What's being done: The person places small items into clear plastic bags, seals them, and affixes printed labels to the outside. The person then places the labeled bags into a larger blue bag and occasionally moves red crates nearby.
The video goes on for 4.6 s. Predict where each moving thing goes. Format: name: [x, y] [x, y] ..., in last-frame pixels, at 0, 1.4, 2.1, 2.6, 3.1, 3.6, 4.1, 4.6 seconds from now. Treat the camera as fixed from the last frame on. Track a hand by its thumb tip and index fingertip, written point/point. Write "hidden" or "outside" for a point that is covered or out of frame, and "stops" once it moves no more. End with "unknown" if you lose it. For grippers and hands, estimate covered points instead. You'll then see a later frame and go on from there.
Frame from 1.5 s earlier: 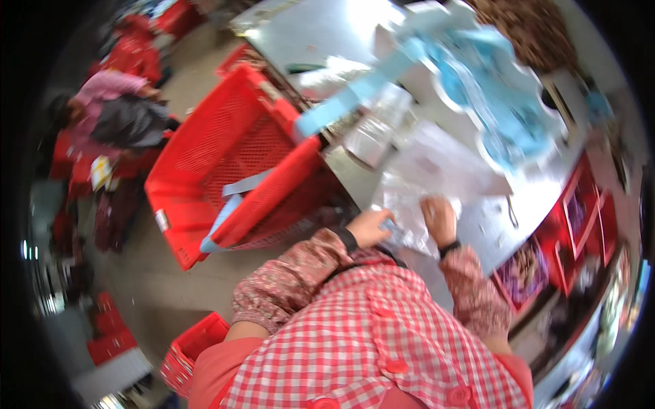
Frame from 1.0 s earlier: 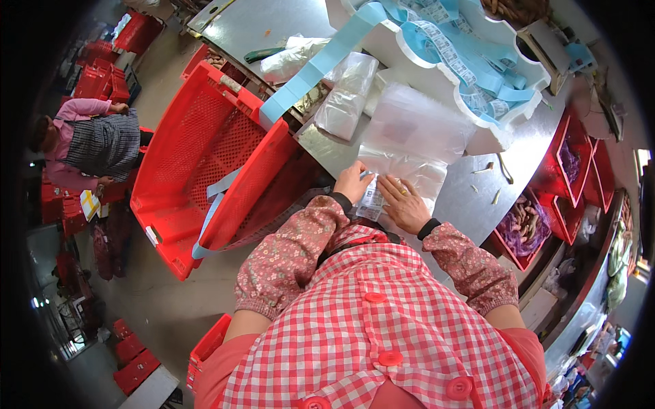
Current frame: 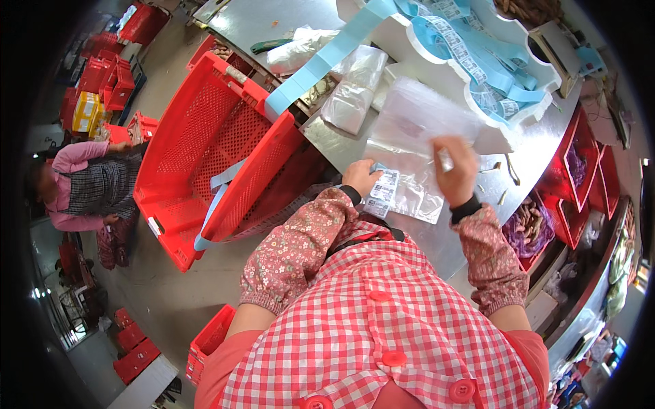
long blue strip of printed labels: [383, 188] [380, 194] [377, 190] [373, 193] [369, 205] [381, 216] [380, 193] [371, 199]
clear plastic bag: [407, 186] [407, 186] [409, 183] [408, 177] [405, 179] [423, 139] [427, 130] hidden
left hand: [380, 172]/[371, 172] [380, 176]/[372, 172] [375, 175]/[369, 172] [374, 174]/[371, 171] [367, 207]/[362, 201] [385, 215]/[383, 210] [387, 173]/[379, 171] [369, 187]/[362, 184]
right hand: [433, 150]/[433, 138] [393, 194]/[389, 177] [408, 194]/[420, 191] [412, 178]/[418, 190] [395, 189]/[393, 183] [435, 189]/[432, 179] [404, 200]/[402, 184] [389, 206]/[386, 181]

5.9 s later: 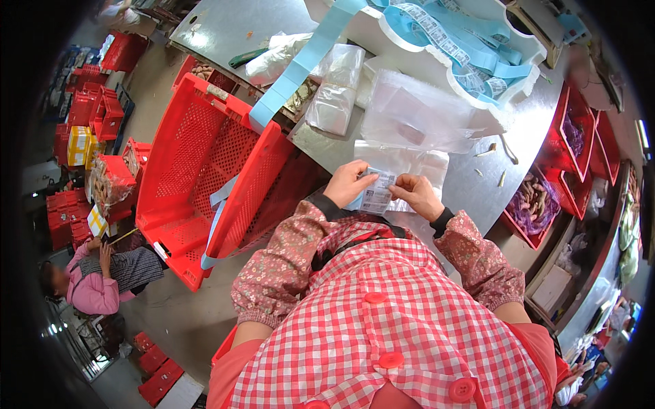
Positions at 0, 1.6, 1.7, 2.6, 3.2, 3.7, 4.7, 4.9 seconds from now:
long blue strip of printed labels: [376, 190] [397, 194] [393, 185] [381, 193] [383, 199] [390, 190] [377, 209] [379, 200]
clear plastic bag: [405, 170] [405, 170] [405, 170] [405, 170] [405, 170] [417, 124] [417, 113] hidden
left hand: [375, 178]/[370, 176] [391, 183]/[389, 176] [391, 182]/[387, 175] [378, 177]/[374, 180] [380, 203]/[373, 192] [395, 174]/[387, 171] [376, 203]/[360, 206] [375, 199]/[362, 199]
right hand: [394, 189]/[395, 187] [395, 186]/[398, 179] [398, 186]/[401, 181] [394, 205]/[392, 177] [405, 195]/[404, 169] [447, 119]/[448, 121] [408, 194]/[396, 175] [403, 200]/[392, 174]

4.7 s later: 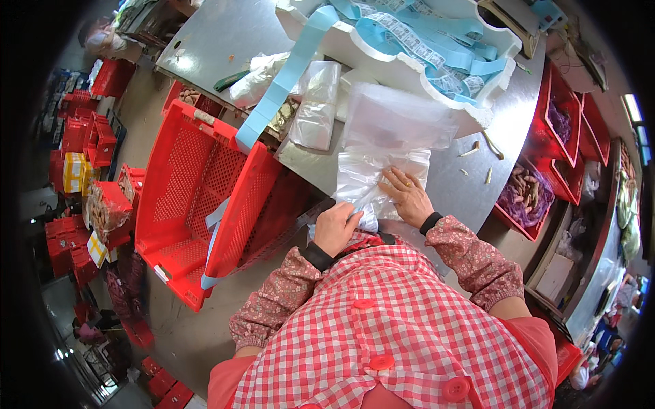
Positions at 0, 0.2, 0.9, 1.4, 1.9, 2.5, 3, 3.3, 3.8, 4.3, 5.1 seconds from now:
long blue strip of printed labels: [364, 218] [366, 210] [363, 202] [363, 197] [370, 208] [349, 209] [366, 224] [370, 201] [358, 205] [370, 218] [352, 208]
clear plastic bag: hidden hidden [387, 185] [387, 185] [391, 143] [397, 119] hidden hidden hidden hidden hidden
clear plastic bag: hidden hidden hidden hidden [384, 192] [384, 192] [384, 185] [394, 133] [399, 123] hidden hidden
clear plastic bag: hidden hidden hidden hidden hidden hidden hidden [387, 191] [387, 191] [382, 185] [396, 122]
left hand: [363, 213]/[348, 216] [362, 209]/[350, 210] [368, 187]/[357, 186] [364, 200]/[353, 192] [362, 205]/[358, 197] [350, 202]/[339, 201] [362, 227]/[359, 216] [369, 192]/[364, 190] [352, 192]/[343, 197] [367, 219]/[363, 209] [354, 205]/[342, 202]
right hand: [395, 200]/[382, 184] [391, 207]/[378, 183] [392, 222]/[387, 209] [381, 216]/[370, 190] [408, 161]/[406, 154] [378, 211]/[369, 187] [392, 196]/[392, 182] [414, 143]/[413, 140] [380, 211]/[371, 187] [398, 186]/[395, 179] [381, 210]/[369, 190]

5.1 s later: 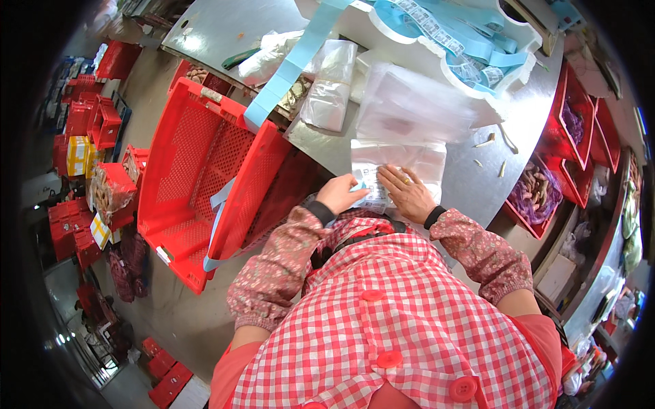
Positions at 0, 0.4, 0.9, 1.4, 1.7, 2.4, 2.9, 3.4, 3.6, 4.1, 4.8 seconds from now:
long blue strip of printed labels: [362, 192] [364, 199] [371, 191] [374, 196] [373, 195] [374, 187] [368, 187] [374, 189] [386, 206] [375, 193] [374, 195]
clear plastic bag: [398, 172] [398, 172] [413, 111] hidden hidden hidden hidden hidden hidden hidden hidden
clear plastic bag: hidden hidden [398, 177] [398, 177] [397, 177] [411, 108] hidden hidden hidden hidden hidden
left hand: [364, 190]/[353, 186] [363, 197]/[356, 190] [373, 168]/[366, 166] [373, 193]/[362, 186] [372, 205]/[362, 191] [372, 170]/[362, 169] [367, 186]/[355, 183] [381, 193]/[366, 183] [383, 205]/[373, 202] [375, 173]/[365, 173] [372, 201]/[362, 191]
right hand: [392, 196]/[381, 174] [403, 180]/[401, 174] [387, 197]/[380, 174] [391, 199]/[382, 174] [399, 192]/[396, 166] [426, 148]/[423, 138] [390, 196]/[380, 173] [393, 197]/[383, 172] [396, 195]/[387, 176] [392, 187]/[385, 169] [393, 197]/[387, 174]

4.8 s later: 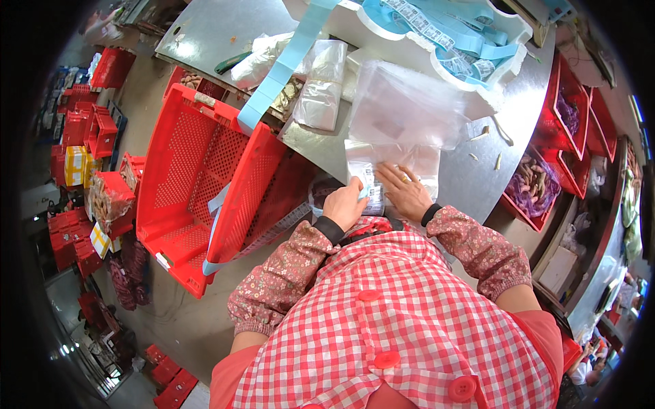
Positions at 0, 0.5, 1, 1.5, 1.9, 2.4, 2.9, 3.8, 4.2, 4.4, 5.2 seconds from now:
long blue strip of printed labels: [369, 192] [330, 209] [364, 191] [372, 198] [389, 207] [365, 181] [366, 194] [367, 192] [369, 199] [374, 203] [251, 282]
clear plastic bag: [393, 172] [392, 172] [402, 115] hidden hidden hidden hidden hidden hidden hidden hidden
clear plastic bag: hidden hidden [393, 171] [393, 171] [396, 167] [406, 106] hidden hidden hidden hidden hidden
left hand: [368, 199]/[357, 189] [386, 220]/[381, 214] [366, 179]/[359, 179] [377, 200]/[365, 197] [383, 214]/[379, 209] [370, 171]/[358, 173] [372, 193]/[363, 189] [365, 175]/[361, 171] [370, 188]/[364, 183] [369, 201]/[368, 190] [252, 296]/[243, 292]
right hand: [389, 194]/[382, 171] [399, 180]/[395, 170] [381, 202]/[372, 181] [384, 205]/[376, 179] [391, 205]/[389, 188] [389, 177]/[383, 163] [390, 192]/[379, 173] [387, 200]/[382, 182] [386, 201]/[389, 198] [393, 202]/[396, 199] [288, 263]/[260, 235]

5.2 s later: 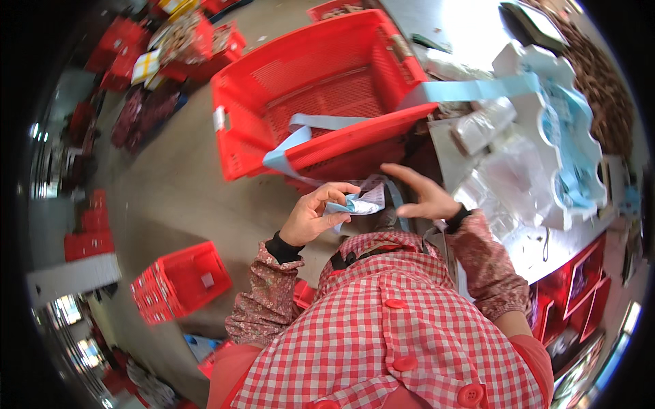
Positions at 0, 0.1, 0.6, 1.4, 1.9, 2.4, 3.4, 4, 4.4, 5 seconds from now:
long blue strip of printed labels: [360, 202] [334, 217] [270, 269] [369, 233] [451, 210] [500, 200] [418, 197] [428, 221] [456, 209] [465, 211]
left hand: [346, 215]/[341, 205] [317, 228]/[313, 218] [202, 375]/[199, 371] [354, 219]/[357, 206] [415, 200]/[422, 186] [336, 166]/[342, 155] [300, 292]/[304, 286] [288, 265]/[279, 257] [434, 180]/[435, 158] [469, 206]/[466, 199]
right hand: [399, 214]/[391, 174] [364, 236]/[352, 206] [377, 232]/[379, 217] [381, 243]/[378, 232] [469, 223]/[465, 204] [605, 279]/[608, 276] [539, 236]/[535, 218] [495, 238]/[489, 227] [463, 211]/[460, 193] [467, 217]/[459, 212]

